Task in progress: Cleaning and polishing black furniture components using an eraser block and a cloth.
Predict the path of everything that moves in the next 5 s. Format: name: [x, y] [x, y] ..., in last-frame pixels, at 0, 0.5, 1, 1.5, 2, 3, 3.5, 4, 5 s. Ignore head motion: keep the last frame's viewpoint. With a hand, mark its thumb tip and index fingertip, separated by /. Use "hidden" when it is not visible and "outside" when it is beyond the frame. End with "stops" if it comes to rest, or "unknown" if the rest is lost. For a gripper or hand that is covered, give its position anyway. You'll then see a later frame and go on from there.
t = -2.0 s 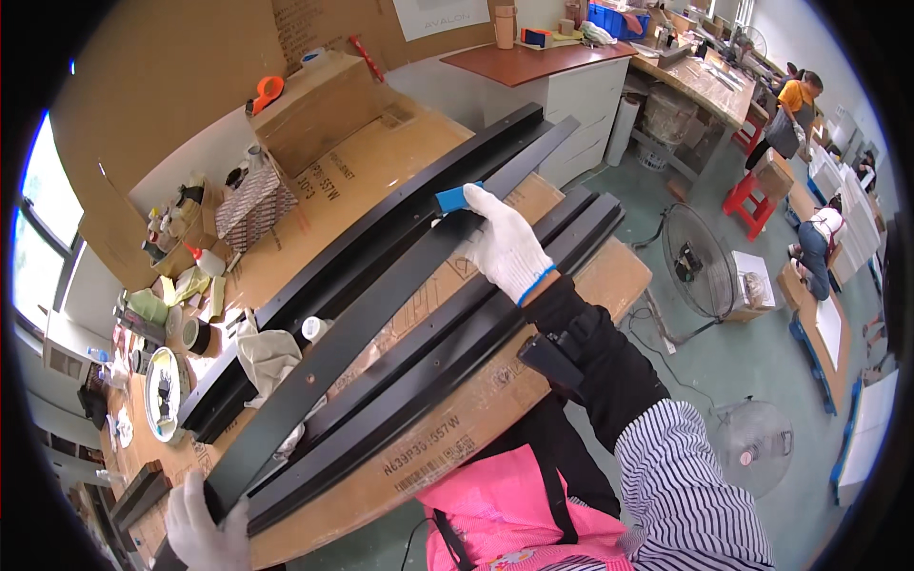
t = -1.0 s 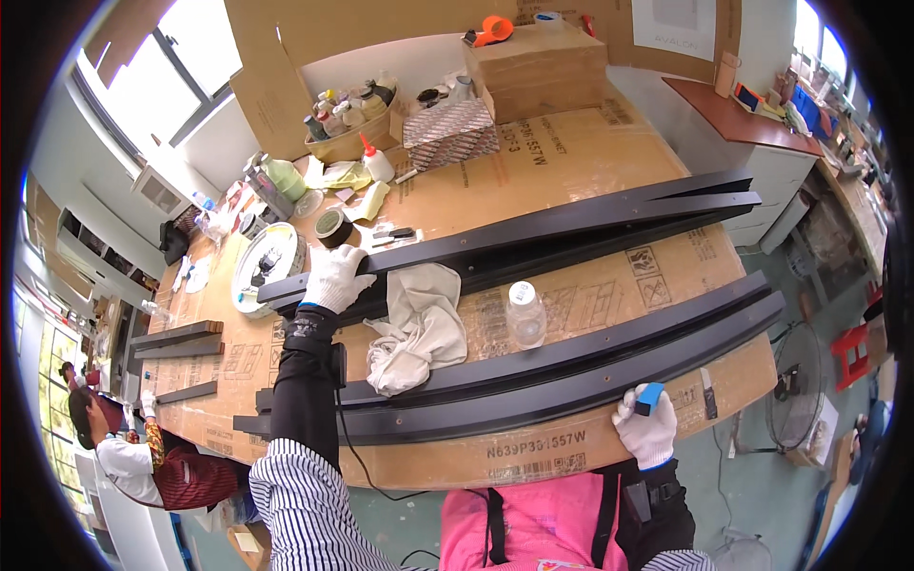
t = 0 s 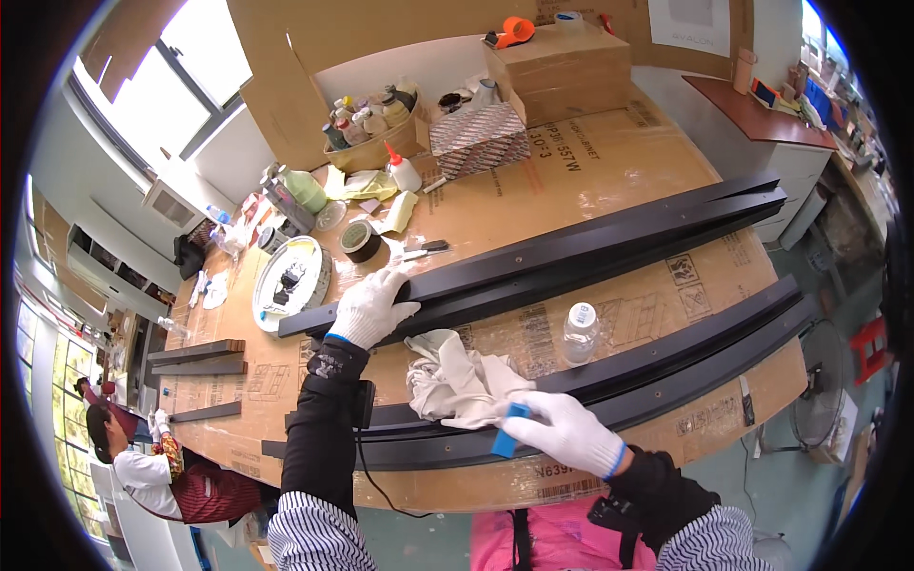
long flat black strip with holes: [550, 247] [575, 231] [574, 224] [552, 213] stops
long flat black strip with holes: [607, 411] [607, 411] [607, 411] [607, 411] [637, 383] [613, 439] [609, 458] [606, 453] [594, 461]
blue eraser block: [510, 431] [599, 445] [596, 446] [644, 470] [710, 407] [712, 404] [712, 404] [712, 405] [667, 308]
crumpled off-white cloth: [460, 381] [483, 371] stops
small black-handled blade: [747, 403] [747, 403] [747, 403] [747, 403] [747, 403] [746, 395] [761, 386] [714, 385] [669, 292]
left hand: [418, 305]/[406, 276] [425, 328]/[413, 304] [413, 322]/[390, 311] [525, 437]/[519, 396] [528, 435]/[524, 407] [494, 493]/[487, 473] [520, 495]/[518, 474] [523, 486]/[518, 466] [528, 488]/[519, 468]
right hand: [504, 423]/[509, 423] [585, 453]/[594, 433] [579, 452]/[588, 435] [641, 461]/[630, 446] [703, 384]/[720, 387] [742, 403]/[760, 401] [756, 401]/[761, 401] [713, 402]/[715, 383] [668, 312]/[674, 295]

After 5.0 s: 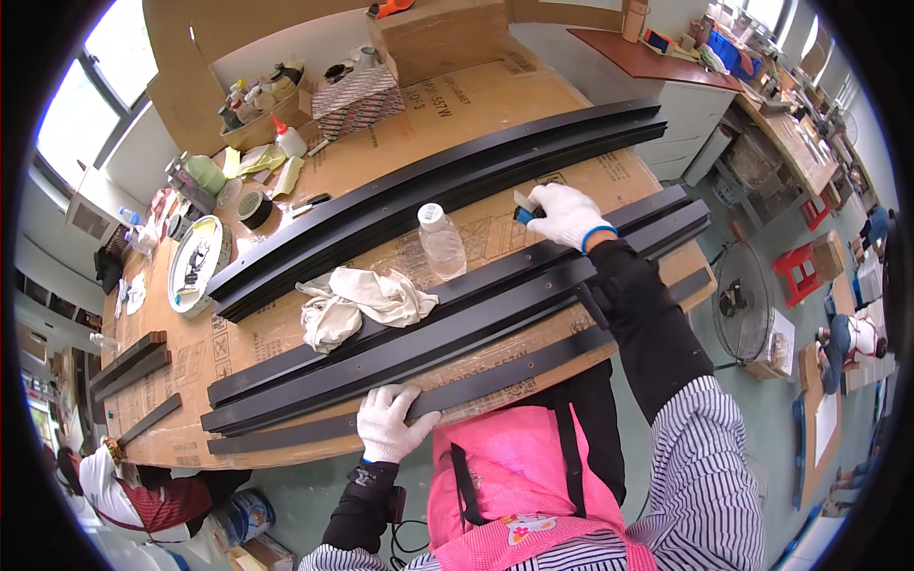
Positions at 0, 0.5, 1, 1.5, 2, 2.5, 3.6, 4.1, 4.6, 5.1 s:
long flat black strip with holes: [493, 380] [475, 385] [466, 389] [475, 385] [505, 372] [544, 358] [545, 356] [537, 359] [528, 363] [522, 365]
blue eraser block: [526, 216] [498, 223] stops
crumpled off-white cloth: [363, 303] [363, 303] [363, 303] [361, 307] [504, 347] [674, 287] [707, 268] [708, 266] [680, 277] [709, 266]
small black-handled blade: [528, 204] [511, 210] [500, 261] [515, 263] stops
left hand: [433, 415]/[417, 394] [437, 416]/[419, 395] [439, 414]/[420, 393] [440, 412]/[418, 392] [430, 409]/[414, 388] [414, 417]/[405, 395] [417, 416]/[406, 392] stops
right hand: [532, 223]/[537, 208] [507, 234]/[517, 219] [500, 265]/[513, 260] [327, 319]/[342, 289] [474, 381]/[460, 357] [666, 288]/[667, 275] [699, 273]/[702, 272] [697, 272]/[700, 272] [671, 291]/[676, 287] [701, 271]/[710, 262]

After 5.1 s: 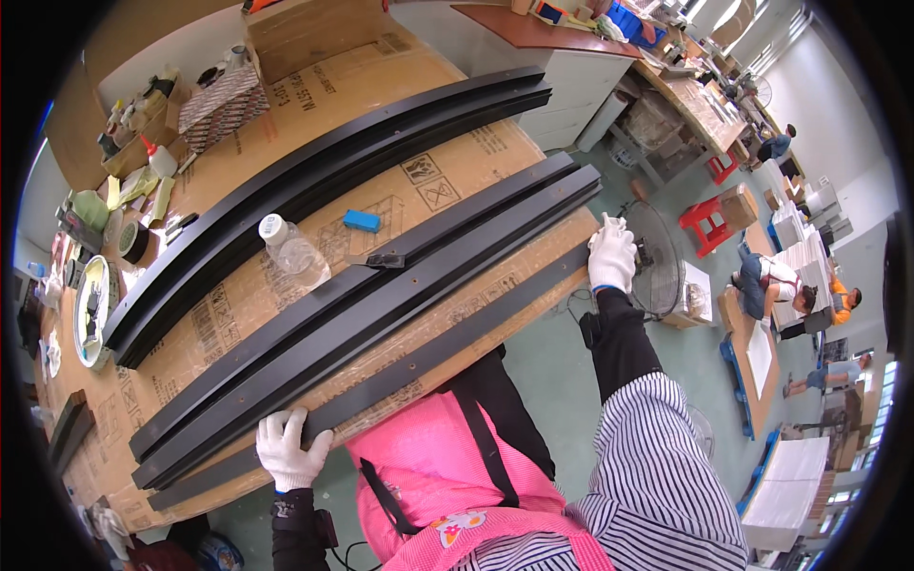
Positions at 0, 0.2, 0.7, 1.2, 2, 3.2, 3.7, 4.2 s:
crumpled off-white cloth: [606, 231] [578, 249] [602, 249] [606, 252] [595, 263] [494, 312] [530, 272] [490, 301]
left hand: [322, 434]/[302, 415] [322, 436]/[302, 416] [321, 435]/[301, 415] [320, 434]/[302, 414] [319, 436]/[301, 415] [316, 432]/[299, 413] [343, 425]/[324, 407] [372, 407]/[351, 389]
right hand: [596, 237]/[606, 227] [570, 261]/[576, 248] [583, 252]/[595, 246] [593, 250]/[599, 248] [581, 263]/[589, 258] [471, 323]/[483, 300] [539, 259]/[528, 253] [476, 315]/[485, 291]

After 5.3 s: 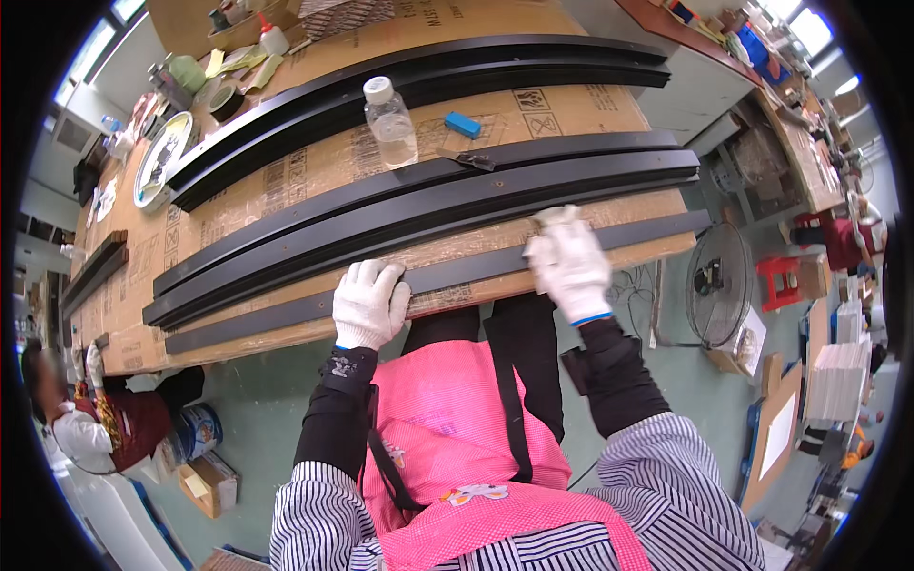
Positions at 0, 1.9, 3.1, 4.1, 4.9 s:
long flat black strip with holes: [450, 273] [447, 269] [382, 293] stops
crumpled off-white cloth: [557, 234] [584, 234] [266, 314] [241, 318] [244, 317]
left hand: [399, 284]/[397, 269] [224, 326]/[220, 316] [217, 316]/[216, 324] stops
right hand: [540, 246]/[549, 223] [573, 225]/[588, 223] [250, 341]/[251, 335] [224, 343]/[225, 334] [237, 343]/[235, 334]

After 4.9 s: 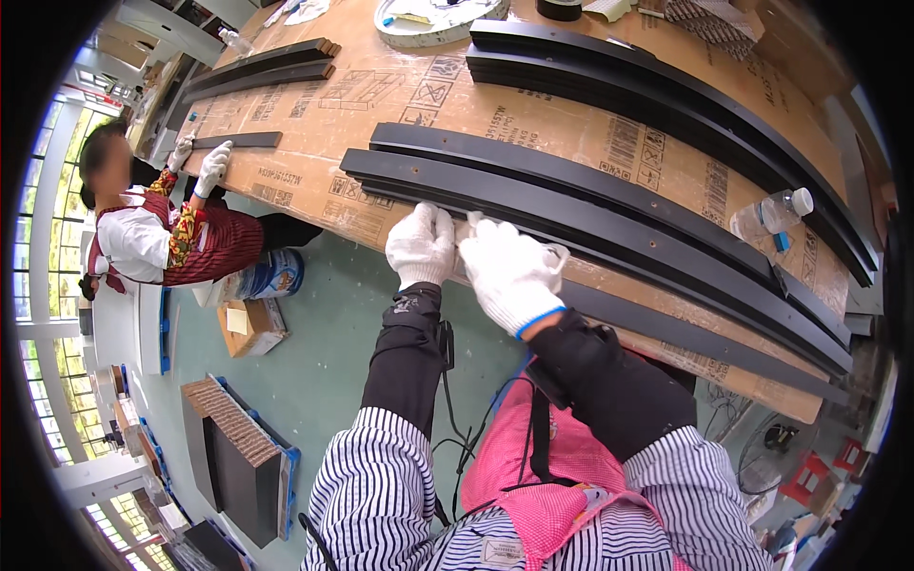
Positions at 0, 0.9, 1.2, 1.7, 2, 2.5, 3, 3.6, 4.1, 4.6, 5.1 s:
long flat black strip with holes: [668, 328] [667, 332] [666, 334] [657, 331] [661, 333] [656, 337] [659, 339] [658, 337] [660, 335] [667, 351] [727, 350]
crumpled off-white cloth: [507, 247] [527, 253] [746, 341] [688, 315] [685, 316] [674, 315] [673, 313] [649, 300] [676, 308] [720, 332] [710, 344]
left hand: [446, 211]/[439, 218] [447, 205]/[441, 213] [434, 209]/[429, 214] [424, 210]/[418, 217] [431, 206]/[425, 212] [429, 213]/[424, 217] [429, 211]/[424, 213] [430, 212]/[425, 215] [434, 214]/[430, 218] [412, 206]/[409, 209] [569, 266]/[563, 277]
right hand: [478, 268]/[479, 256] [493, 255]/[498, 244] [726, 341]/[732, 333] [676, 335]/[681, 330] [674, 336]/[681, 329] [662, 340]/[670, 328] [660, 338]/[668, 324] [632, 324]/[641, 317] [658, 324]/[666, 318] [706, 339]/[705, 329] [689, 360]/[697, 343]

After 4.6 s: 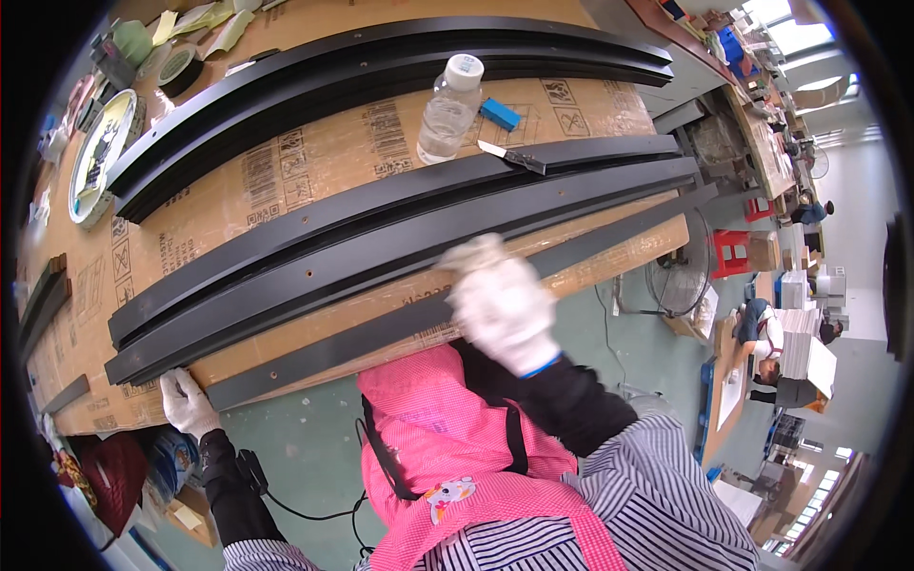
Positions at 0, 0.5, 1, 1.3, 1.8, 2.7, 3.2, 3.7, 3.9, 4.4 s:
long flat black strip with holes: [471, 297] [507, 272] [520, 265] [498, 280] [507, 267] [525, 257] [514, 259] [523, 238] [542, 243] [549, 253]
crumpled off-white cloth: [477, 268] [480, 283] [586, 231] [609, 242] [538, 281] [552, 257] [553, 343] [481, 285] [550, 250] [690, 203]
left hand: [175, 368]/[178, 370] [259, 359]/[264, 370] [448, 312]/[443, 282] [336, 367]/[323, 339] [325, 360]/[309, 343] [368, 358]/[340, 330] [341, 350]/[322, 333] [344, 316]/[331, 321] [354, 317]/[344, 328] [348, 321]/[345, 332]
right hand: [464, 290]/[458, 279] [468, 316]/[464, 295] [581, 230]/[584, 222] [602, 246]/[595, 243] [528, 292]/[519, 287] [538, 267]/[545, 246] [536, 359]/[531, 346] [481, 295]/[480, 268] [552, 258]/[540, 229] [686, 191]/[692, 195]

